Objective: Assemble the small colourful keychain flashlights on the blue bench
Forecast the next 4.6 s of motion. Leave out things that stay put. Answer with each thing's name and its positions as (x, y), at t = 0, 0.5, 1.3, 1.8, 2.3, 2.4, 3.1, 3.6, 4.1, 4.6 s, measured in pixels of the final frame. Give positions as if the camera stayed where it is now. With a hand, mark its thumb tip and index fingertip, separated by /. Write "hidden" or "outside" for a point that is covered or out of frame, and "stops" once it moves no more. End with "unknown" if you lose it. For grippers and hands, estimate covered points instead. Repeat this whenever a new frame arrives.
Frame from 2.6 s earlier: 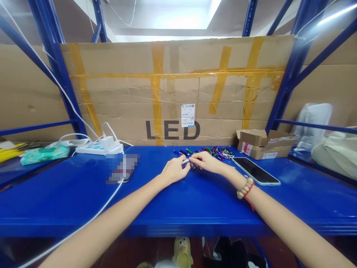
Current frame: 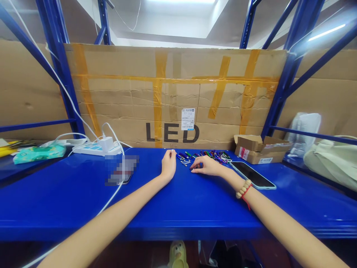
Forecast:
silver keychain flashlight body: hidden (172, 155) (183, 157) (185, 157) (186, 159) (189, 160) (188, 164) (187, 159) (171, 155) (178, 155)
right hand: (191, 172)/(191, 170) (193, 164)/(188, 163) (191, 158)/(193, 157) (190, 156)/(190, 157) (190, 159)/(191, 158) (192, 159)/(193, 159) (189, 169)/(192, 174) (191, 159)/(192, 165) (194, 163)/(194, 162) (199, 157)/(198, 155)

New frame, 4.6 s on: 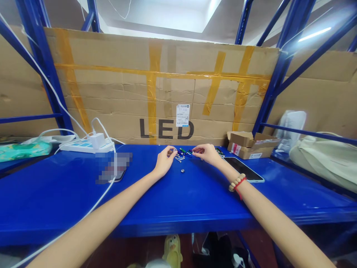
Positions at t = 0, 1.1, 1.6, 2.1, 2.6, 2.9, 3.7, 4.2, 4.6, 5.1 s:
silver keychain flashlight body: (172, 152) (171, 152) (173, 152) (178, 155) (179, 155) (180, 155) (183, 159) (184, 159) (182, 157) (164, 149)
left hand: (176, 151)/(176, 151) (177, 148)/(178, 150) (179, 150)/(179, 152) (182, 156)/(182, 155) (182, 155)/(184, 155) (183, 154)/(185, 156) (184, 160)/(187, 162) (185, 161)/(187, 163) (183, 158)/(185, 160) (167, 149)/(168, 150)
right hand: (193, 153)/(192, 151) (202, 160)/(200, 159) (197, 158)/(197, 157) (187, 151)/(185, 150) (186, 152)/(185, 152) (186, 152)/(185, 152) (187, 158)/(188, 163) (185, 159)/(191, 167) (187, 155)/(188, 164) (198, 149)/(197, 150)

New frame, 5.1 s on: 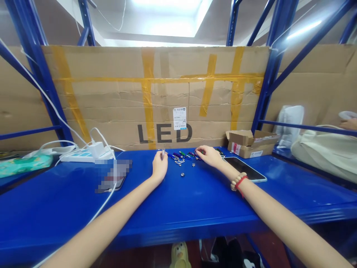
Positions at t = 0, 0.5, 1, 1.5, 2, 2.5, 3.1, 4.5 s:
silver keychain flashlight body: (163, 154) (163, 154) (163, 154) (169, 156) (172, 157) (171, 157) (172, 157) (176, 162)
right hand: (197, 151)/(196, 153) (183, 162)/(180, 160) (188, 166)/(186, 167) (180, 160)/(182, 157) (180, 161)/(180, 158) (181, 156)/(183, 156) (181, 163)/(177, 160) (180, 157)/(178, 161)

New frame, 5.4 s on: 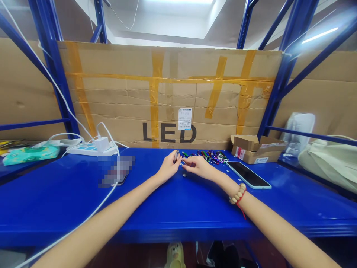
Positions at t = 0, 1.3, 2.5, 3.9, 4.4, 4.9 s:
silver keychain flashlight body: (176, 157) (178, 162) (224, 151) hidden hidden hidden
silver end cap with keyring: (182, 160) (182, 158) (225, 154) hidden hidden hidden
left hand: (182, 157)/(176, 161) (177, 166)/(176, 167) (173, 162)/(175, 160) stops
right hand: (183, 166)/(182, 169) (183, 161)/(180, 162) (225, 150)/(222, 148) (205, 157)/(202, 157) (187, 158)/(186, 153) (193, 160)/(190, 160)

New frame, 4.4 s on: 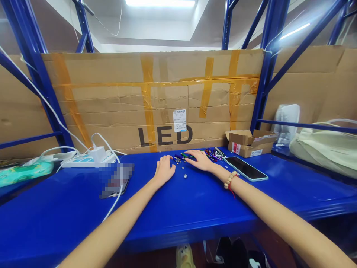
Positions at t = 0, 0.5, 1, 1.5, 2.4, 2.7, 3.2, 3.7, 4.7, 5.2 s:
green keychain flashlight body: (185, 156) (188, 158) (176, 160) (174, 161) (175, 163) (175, 163) (167, 160) (172, 162) (165, 160) (172, 161)
small silver button battery: hidden hidden hidden hidden hidden hidden hidden hidden (178, 167) (177, 160)
left hand: (172, 164)/(173, 160) (172, 164)/(175, 161) (176, 155)/(178, 158) (179, 161)/(180, 161) (181, 163)/(184, 165) (180, 164)/(183, 164) (173, 159)/(174, 159) (179, 161)/(180, 160) (169, 161)/(173, 156) (175, 163)/(181, 159)
right hand: (186, 159)/(184, 154) (192, 160)/(190, 161) (180, 164)/(179, 162) (183, 169)/(183, 169) (181, 160)/(181, 162) (181, 164)/(180, 163) (187, 161)/(185, 157) (187, 164)/(185, 163) (178, 168)/(176, 168) (178, 161)/(180, 161)

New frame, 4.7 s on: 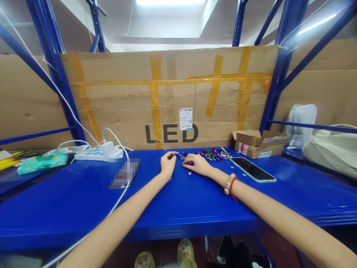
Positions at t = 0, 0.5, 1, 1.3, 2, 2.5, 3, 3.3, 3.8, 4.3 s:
green keychain flashlight body: (171, 156) (177, 158) (178, 159) (171, 157) (172, 156) (174, 157) (178, 159) (178, 159) (173, 157) (170, 152)
small silver button battery: (183, 164) (183, 156) (183, 157) hidden hidden hidden hidden hidden hidden hidden
small silver button battery: hidden hidden hidden hidden (185, 164) (188, 165) (182, 156) (182, 157) hidden hidden
left hand: (174, 157)/(178, 153) (180, 160)/(186, 156) (183, 160)/(188, 159) (175, 157)/(180, 154) (173, 159)/(179, 159) (175, 161)/(180, 160) (179, 165)/(185, 164) (178, 165)/(183, 164) (175, 162)/(180, 160) (175, 158)/(177, 154)
right hand: (183, 165)/(181, 165) (183, 157)/(185, 158) (184, 157)/(183, 157) (186, 159)/(182, 155) (186, 166)/(184, 165) (187, 167)/(187, 165) (185, 157)/(183, 155) (184, 159)/(181, 159) (188, 173)/(185, 166) (196, 155)/(194, 151)

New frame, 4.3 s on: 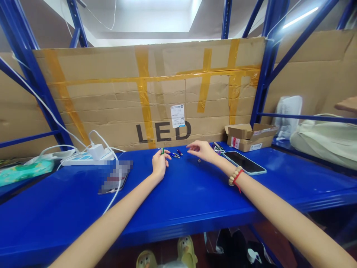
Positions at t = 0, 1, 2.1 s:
green keychain flashlight body: (162, 151) (169, 154) (170, 157)
left hand: (167, 158)/(169, 153) (173, 161)/(173, 157) (168, 149)/(173, 158)
right hand: (188, 152)/(187, 149) (181, 154)/(182, 151) (179, 154)/(180, 154)

